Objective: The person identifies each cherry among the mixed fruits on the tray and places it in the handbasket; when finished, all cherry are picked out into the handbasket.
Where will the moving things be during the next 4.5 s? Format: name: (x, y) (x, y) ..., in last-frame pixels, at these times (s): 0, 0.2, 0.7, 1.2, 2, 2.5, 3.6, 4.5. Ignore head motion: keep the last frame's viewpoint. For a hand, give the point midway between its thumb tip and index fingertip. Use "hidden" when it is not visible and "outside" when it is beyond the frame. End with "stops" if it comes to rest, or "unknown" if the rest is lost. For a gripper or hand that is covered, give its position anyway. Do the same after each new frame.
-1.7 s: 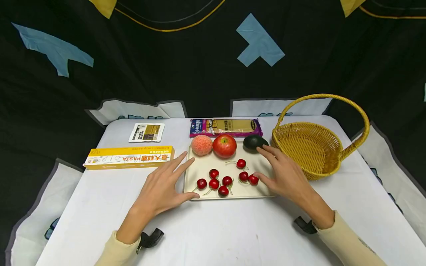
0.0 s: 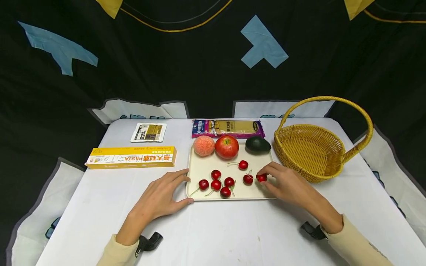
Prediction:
red cherry: (262, 178) (265, 173) (279, 151) (290, 146) (296, 147) stops
right hand: (255, 180) (259, 174) (272, 154) (283, 147) (288, 147) (288, 147) (279, 144) (252, 165)

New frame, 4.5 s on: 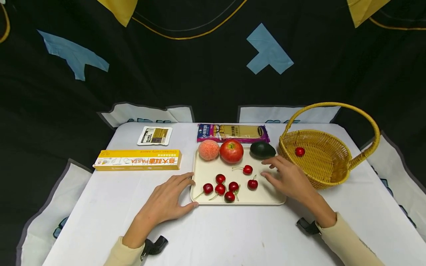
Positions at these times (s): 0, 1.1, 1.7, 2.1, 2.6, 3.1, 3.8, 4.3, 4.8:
red cherry: (252, 185) (252, 185) (257, 178) (262, 174) (273, 168) (285, 158) (299, 156) stops
right hand: (256, 169) (247, 185) (251, 180) (257, 176) (266, 169) (278, 160) (292, 156) stops

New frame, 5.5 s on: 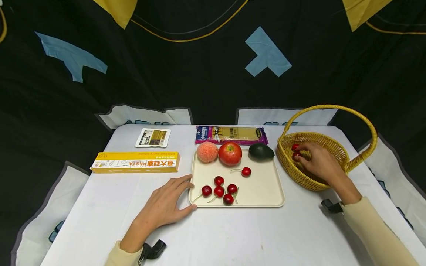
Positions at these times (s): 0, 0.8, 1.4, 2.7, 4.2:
red cherry: (246, 172) (246, 172) (246, 172) (248, 175) (283, 157)
right hand: (290, 153) (273, 152) (253, 161) (242, 176) (277, 158)

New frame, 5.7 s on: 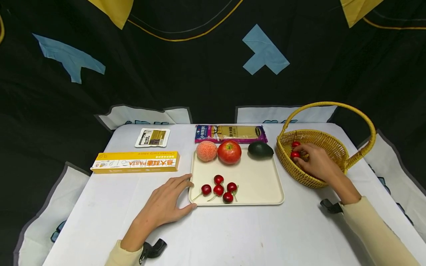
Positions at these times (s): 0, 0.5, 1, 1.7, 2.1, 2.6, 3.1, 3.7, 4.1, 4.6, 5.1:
red cherry: (232, 188) (232, 188) (232, 188) (232, 188) (232, 188) (232, 188) (232, 188) (232, 188) (232, 189) (237, 185) (251, 168)
right hand: (288, 155) (288, 157) (288, 155) (278, 147) (261, 153) (243, 169) (234, 183) (229, 188) (228, 190) (230, 188) (243, 171)

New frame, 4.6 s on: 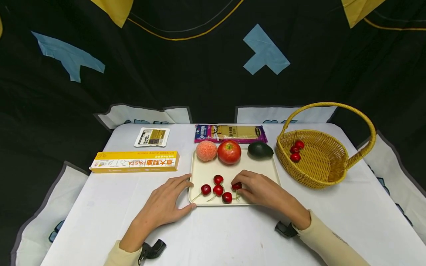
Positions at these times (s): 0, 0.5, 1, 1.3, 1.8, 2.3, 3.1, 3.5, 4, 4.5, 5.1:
red cherry: (236, 185) (250, 169) (269, 153) (277, 148) (291, 144) (301, 148) (304, 153) (302, 155) hidden hidden (302, 157)
right hand: (230, 188) (243, 171) (261, 155) (270, 150) (284, 145) (293, 148) (295, 153) (294, 155) (293, 150) (270, 153) (244, 167)

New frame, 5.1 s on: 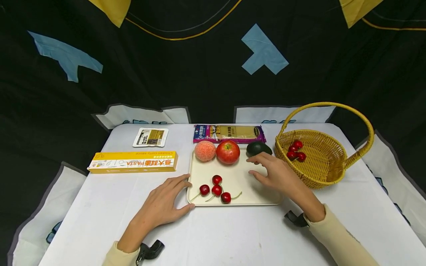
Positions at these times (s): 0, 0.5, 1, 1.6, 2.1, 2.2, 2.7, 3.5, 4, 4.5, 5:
red cherry: (226, 197) (226, 197) (226, 197) (228, 192) (236, 185) (239, 183) (255, 171) (287, 156) (299, 156) (300, 159) (300, 160)
right hand: (243, 167) (226, 185) (221, 198) (223, 194) (230, 186) (233, 185) (249, 174) (280, 157) (291, 156) (292, 160) (293, 160)

